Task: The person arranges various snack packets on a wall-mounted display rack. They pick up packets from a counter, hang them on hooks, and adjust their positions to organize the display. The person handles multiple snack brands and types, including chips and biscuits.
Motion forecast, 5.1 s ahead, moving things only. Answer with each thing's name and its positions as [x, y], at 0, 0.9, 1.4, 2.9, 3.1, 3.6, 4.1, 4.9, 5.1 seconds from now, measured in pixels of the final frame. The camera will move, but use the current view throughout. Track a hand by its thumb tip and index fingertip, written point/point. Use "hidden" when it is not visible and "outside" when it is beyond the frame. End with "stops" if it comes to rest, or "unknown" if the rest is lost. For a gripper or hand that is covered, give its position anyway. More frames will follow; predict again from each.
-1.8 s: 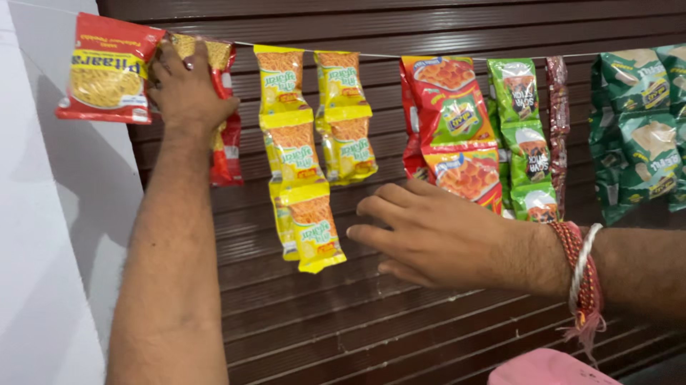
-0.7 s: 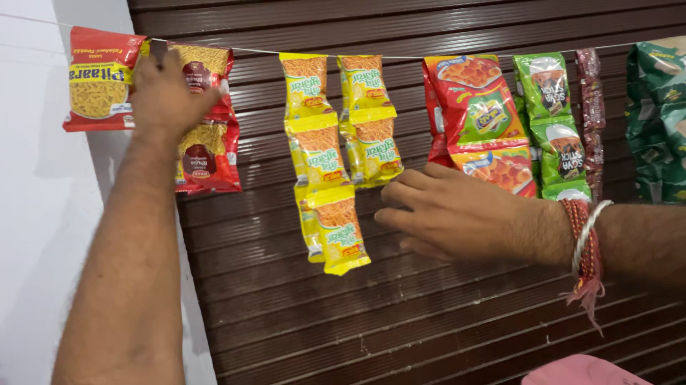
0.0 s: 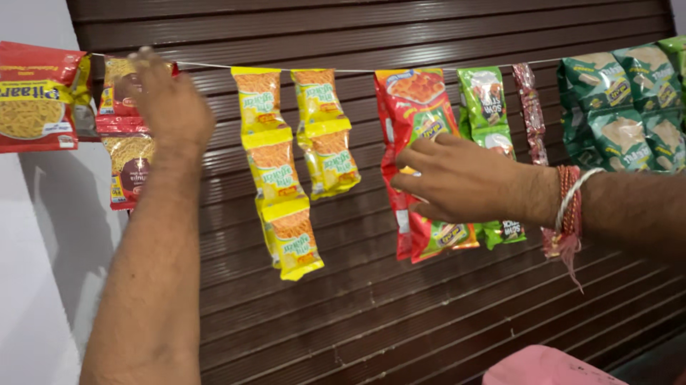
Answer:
red and gold bhujia packet strip: [133, 130] [156, 141] stops
long yellow snack packet strip: [274, 171] [219, 169] [311, 212] stops
short yellow snack packet strip: [325, 130] [325, 130] [338, 134] [289, 140] [292, 137] [294, 139] [303, 136] [320, 146] [320, 146]
red and green tomato snack packet strip: [426, 163] [426, 163] [426, 163] [429, 160] [419, 158] [376, 161] [364, 163] [373, 169] [373, 169]
left hand: [191, 93]/[177, 86] [255, 109]/[253, 100] [358, 123]/[347, 97] [308, 131]/[292, 91] [311, 134]/[297, 95] [312, 142]/[300, 102] [320, 135]/[285, 90] [420, 164]/[405, 143] [497, 182]/[481, 158]
right hand: [417, 216]/[392, 182] [439, 187]/[420, 157] [479, 190]/[463, 157] [434, 138]/[458, 114] [426, 148]/[432, 118] [391, 150]/[380, 109] [383, 148]/[376, 108] [520, 193]/[502, 149] [597, 198]/[567, 154]

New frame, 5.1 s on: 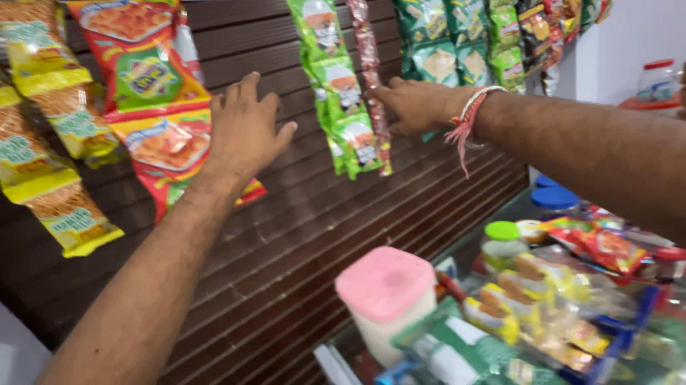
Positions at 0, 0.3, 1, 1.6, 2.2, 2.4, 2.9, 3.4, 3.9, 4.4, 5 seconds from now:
light green Soya Stick packet strip: [337, 86] [337, 86] [337, 86] [334, 95] [289, 112] [281, 113] [266, 112] [225, 111] [244, 112] [228, 112] [173, 127]
left hand: [291, 128]/[273, 103] [384, 152]/[367, 128] [415, 200]/[392, 182] [424, 179]/[405, 153] [358, 154]/[335, 135] [347, 133]/[330, 107] [314, 120]/[305, 104] [272, 111]/[265, 83] [285, 111]/[282, 72] [269, 108]/[265, 73] [221, 133]/[209, 90]
right hand: [391, 136]/[370, 93] [458, 138]/[426, 92] [497, 134]/[469, 87] [468, 140]/[436, 106] [462, 146]/[437, 120] [457, 154]/[432, 128] [431, 170]/[404, 146] [397, 176]/[372, 154] [313, 143]/[301, 133] [273, 121]/[260, 92] [239, 142]/[223, 106]

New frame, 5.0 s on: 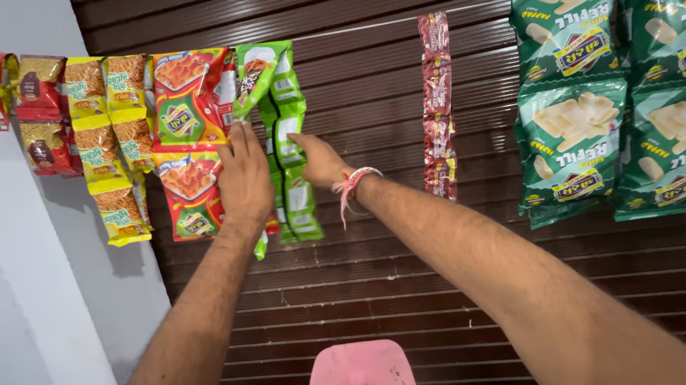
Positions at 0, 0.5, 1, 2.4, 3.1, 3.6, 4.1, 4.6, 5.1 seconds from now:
narrow maroon candy sachet strip: [437, 123] [437, 123] [436, 134] [341, 140] [340, 140] [350, 139] stops
dark green Refill snack packet strip: [569, 91] [569, 91] [569, 91] [562, 86] [477, 93] [419, 103] [437, 117] [429, 119] [420, 122]
left hand: [255, 164]/[241, 122] [312, 187]/[313, 168] [365, 182]/[360, 159] [359, 96]/[351, 67] [348, 99]/[336, 66] [375, 71]/[369, 72] [415, 93]/[409, 101] [392, 116]/[375, 93] [510, 136]/[502, 115]
right hand: [294, 169]/[288, 131] [326, 200]/[311, 172] [432, 149]/[441, 111] [575, 90]/[607, 42] [503, 99]/[485, 61] [452, 106]/[429, 70] [471, 125]/[462, 99] [477, 166]/[480, 133] [637, 137]/[682, 95]

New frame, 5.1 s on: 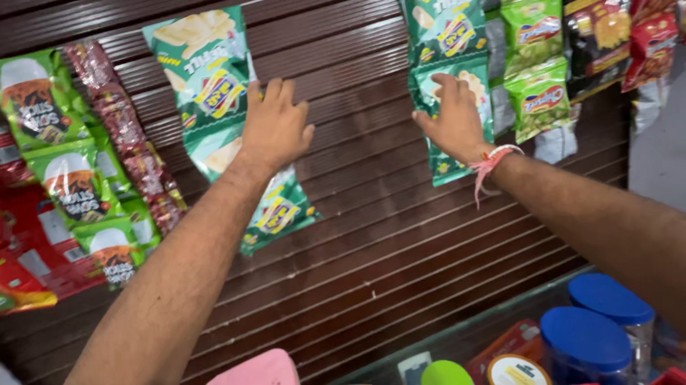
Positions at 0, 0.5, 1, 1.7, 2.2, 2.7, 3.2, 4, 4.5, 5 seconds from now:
dark green Refill snack packet strip: [223, 128] [227, 120] [219, 128] [206, 130] [206, 133] [211, 128] [211, 128] [211, 128] hidden hidden
dark green Refill snack packet strip: [450, 70] [453, 59] [375, 80] [322, 101] [311, 103] [356, 174] stops
left hand: [312, 131]/[300, 112] [287, 126]/[275, 113] [276, 117]/[255, 91] [268, 100]/[245, 60] [274, 140]/[258, 97] [464, 347]/[432, 266] outside outside outside outside
right hand: [418, 117]/[437, 76] [460, 92]/[478, 68] [395, 102]/[396, 61] [343, 120]/[337, 77] [348, 138]/[350, 85] [439, 288]/[396, 220] outside outside outside outside

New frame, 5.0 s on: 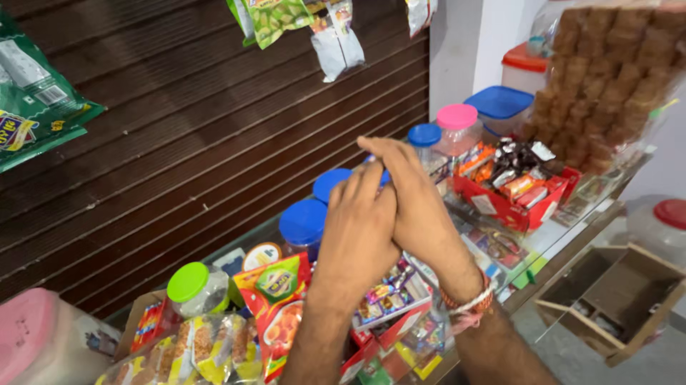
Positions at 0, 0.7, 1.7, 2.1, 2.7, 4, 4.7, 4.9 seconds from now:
finger chips packet with white back and yellow edge: [337, 43] [337, 43] [312, 49] [347, 50] [355, 42] [362, 40] [367, 39] [371, 37]
left hand: [385, 223]/[391, 190] [383, 119]/[387, 84] outside outside outside outside outside outside
right hand: [380, 192]/[365, 141] [382, 99]/[374, 52] [323, 2]/[320, 5] outside outside outside outside outside

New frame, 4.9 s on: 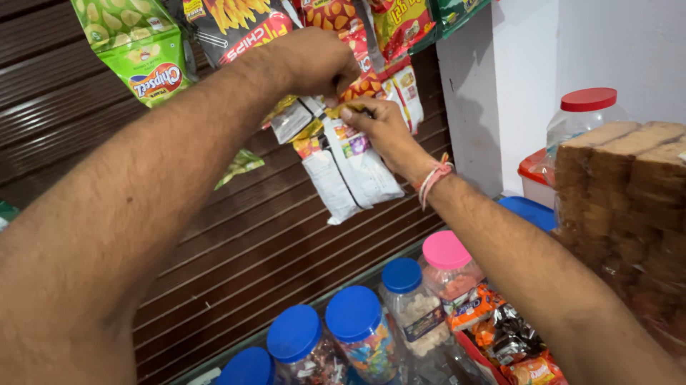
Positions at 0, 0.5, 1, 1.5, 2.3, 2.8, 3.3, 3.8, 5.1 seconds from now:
finger chips packet with white back and yellow edge: [347, 166] [341, 167] [334, 172] [333, 174] [338, 172] [337, 177] [330, 177] [336, 186] [262, 316]
left hand: [330, 99]/[336, 95] [319, 101]/[321, 98] [317, 105]/[320, 98] [309, 108]/[320, 113] [306, 114]/[318, 111] [305, 119]/[314, 123] [307, 121]/[317, 117] [301, 110]/[309, 105] [283, 371]/[245, 303]
right hand: [343, 113]/[335, 112] [328, 118]/[328, 123] [310, 130]/[312, 129] [317, 131]/[320, 138] [317, 129]/[311, 129] [314, 140]/[311, 138] [310, 139]/[306, 139] [317, 148]/[302, 140] [253, 258]/[252, 269]

